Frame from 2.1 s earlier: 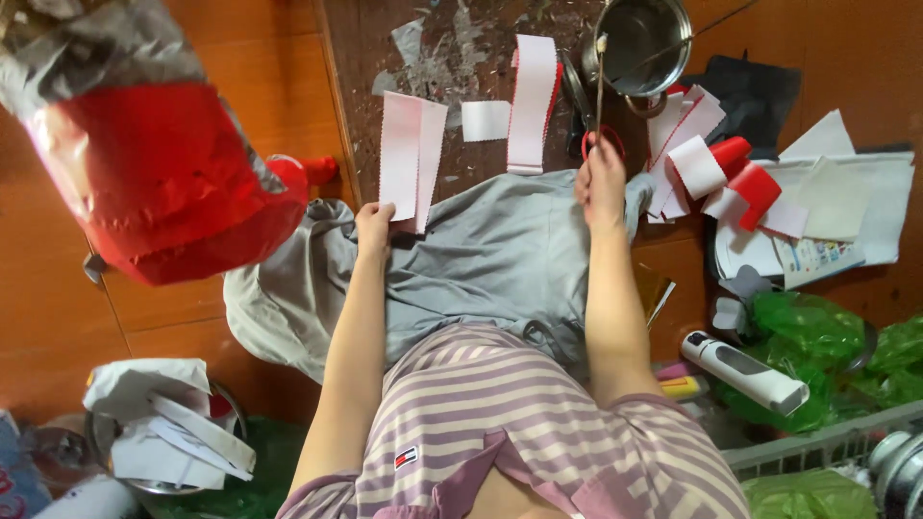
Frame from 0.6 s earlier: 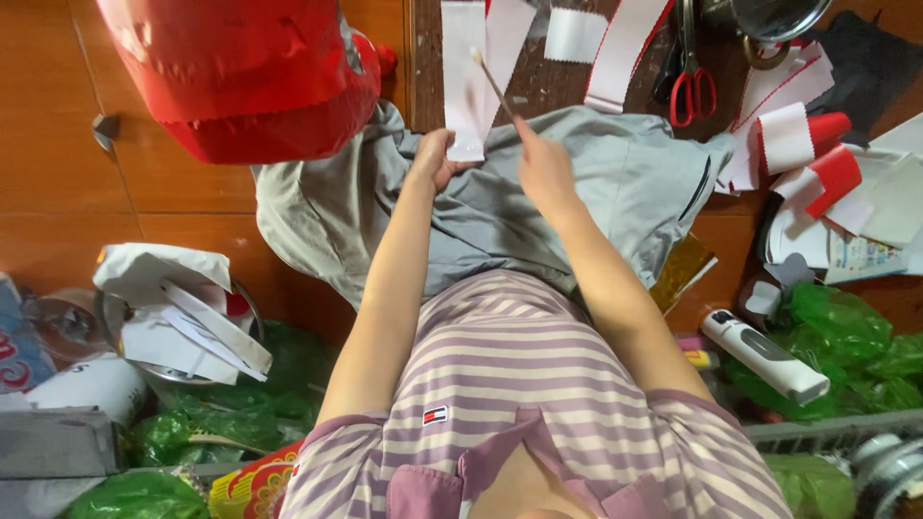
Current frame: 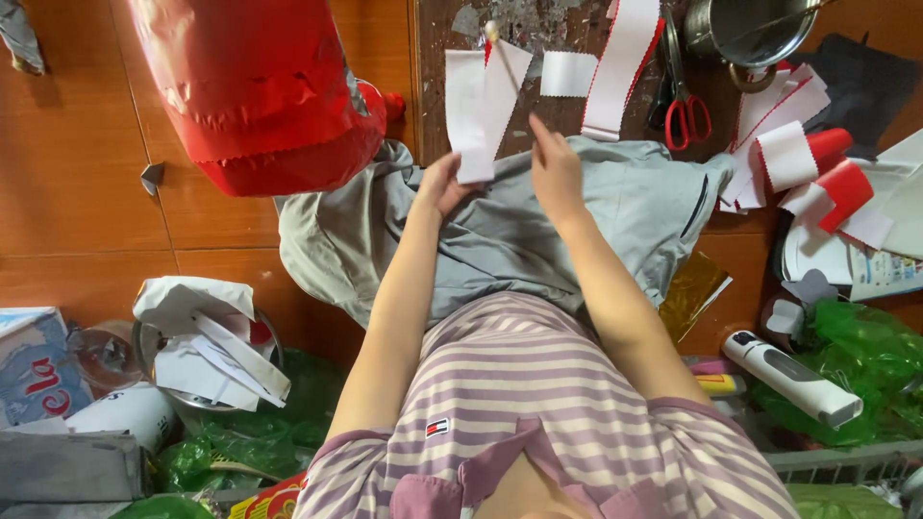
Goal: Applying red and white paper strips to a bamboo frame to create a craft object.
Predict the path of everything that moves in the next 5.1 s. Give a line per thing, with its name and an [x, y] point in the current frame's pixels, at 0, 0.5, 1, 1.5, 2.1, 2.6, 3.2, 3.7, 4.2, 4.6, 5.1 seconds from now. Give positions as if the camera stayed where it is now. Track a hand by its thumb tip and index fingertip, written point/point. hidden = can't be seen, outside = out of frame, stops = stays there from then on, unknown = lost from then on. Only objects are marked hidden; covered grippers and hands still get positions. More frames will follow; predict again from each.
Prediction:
bamboo horse frame with red paper: [245, 58] [245, 58] [245, 58] [245, 58] [245, 58] [245, 58] outside [284, 12] stops
thin glue brush: [508, 65] hidden hidden hidden hidden hidden hidden hidden hidden [741, 24] [686, 53]
red and white paper strip: [469, 115] [463, 106] [490, 147] [477, 212] outside outside outside outside outside outside hidden
left hand: [457, 155]/[472, 153] [458, 128]/[471, 117] [471, 139]/[491, 135] [459, 216]/[451, 199] outside outside outside [192, 25]/[230, 10] [435, 188]/[434, 180] [482, 153]/[455, 144] [480, 154]/[479, 150]
right hand: [538, 147]/[534, 114] [606, 197]/[603, 201] [527, 168]/[533, 140] [546, 141]/[542, 143] outside outside outside [428, 19]/outside [716, 51]/[747, 14] [727, 74]/[746, 55] [677, 113]/[665, 111]

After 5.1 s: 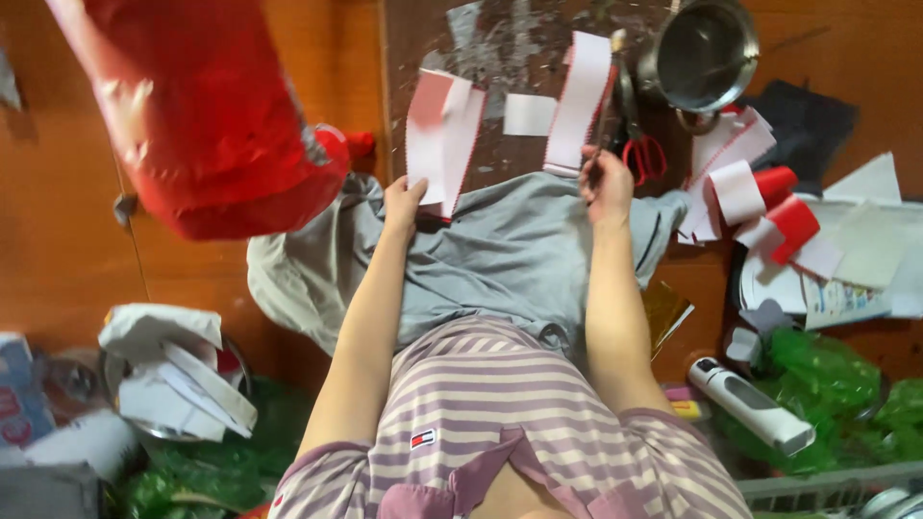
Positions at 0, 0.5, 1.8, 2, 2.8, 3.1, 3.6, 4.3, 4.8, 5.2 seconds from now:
bamboo horse frame with red paper: [180, 79] [180, 79] [180, 79] [180, 79] [180, 79] [180, 79] [180, 79] outside outside outside
thin glue brush: [604, 98] [436, 124] [456, 111] hidden hidden hidden hidden hidden hidden hidden
red and white paper strip: [427, 137] [433, 150] [433, 141] [434, 141] [444, 144] [325, 79] outside outside outside outside
left hand: [424, 180]/[424, 176] [437, 194]/[440, 180] [427, 183]/[433, 162] [429, 181]/[436, 163] [423, 162]/[418, 144] [195, 88]/[186, 76] outside outside outside outside
right hand: [599, 151]/[589, 149] [476, 166]/[460, 148] [480, 159]/[470, 133] [605, 123]/[601, 104] [449, 161]/[434, 148] [419, 89]/[403, 67] outside outside outside outside

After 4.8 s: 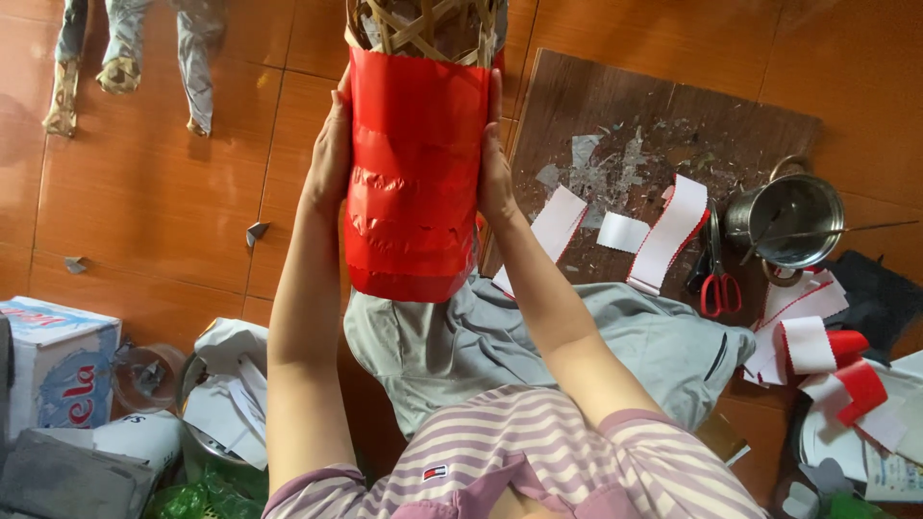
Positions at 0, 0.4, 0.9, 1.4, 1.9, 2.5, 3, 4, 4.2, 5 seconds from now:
bamboo horse frame with red paper: [418, 123] [412, 126] [379, 141] stops
thin glue brush: hidden hidden hidden [743, 202] [739, 206] [537, 225] [535, 277] [532, 195] [514, 192] [748, 250]
red and white paper strip: [420, 92] [411, 94] [367, 86] [323, 78] [323, 78] hidden hidden hidden hidden hidden
red and white paper strip: [552, 228] [552, 228] [552, 228] [552, 228] [542, 225] [511, 227] [505, 220] [509, 210] [520, 210] [550, 253]
left hand: [333, 91]/[358, 64] [337, 95]/[362, 76] [285, 242]/[306, 226] [506, 266]/[481, 249] [495, 256]/[483, 250] [507, 267]/[507, 265] [507, 267]/[519, 260] [490, 261]/[501, 262] [500, 278]/[500, 249] [532, 243]/[532, 237]
right hand: [495, 123]/[498, 74] [478, 122]/[481, 79] [585, 171]/[587, 155] [743, 212]/[755, 197] [739, 233]/[743, 226] [565, 253]/[557, 239] [562, 313]/[553, 299] [546, 239]/[539, 215] [529, 230]/[526, 216] [638, 242]/[633, 242]

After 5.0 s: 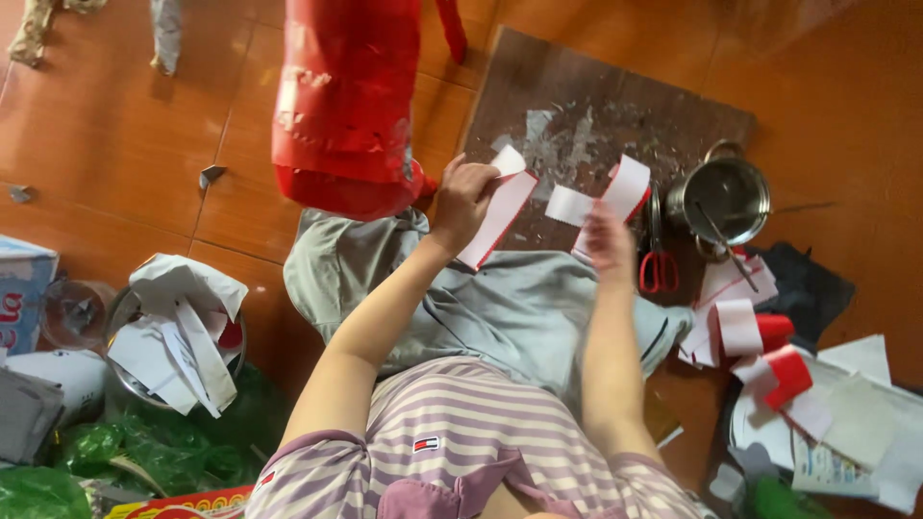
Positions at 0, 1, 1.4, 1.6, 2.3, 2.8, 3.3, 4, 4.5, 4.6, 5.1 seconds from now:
bamboo horse frame with red paper: [349, 72] [349, 72] [349, 72] [349, 72] [324, 33] [304, 69] [256, 73] [276, 77] outside outside outside
red and white paper strip: [503, 164] outside outside outside [345, 36] [325, 85] [284, 102] [296, 82] hidden hidden hidden
left hand: [494, 183]/[494, 176] outside outside outside outside [236, 1]/outside [230, 3]/outside outside [307, 9]/outside [327, 13]/outside [285, 93]/[218, 48]
right hand: [602, 204]/[597, 204] outside outside outside [429, 22]/[389, 19] [404, 48]/[374, 41] [344, 49]/[341, 2] [361, 62]/[333, 8] outside outside outside

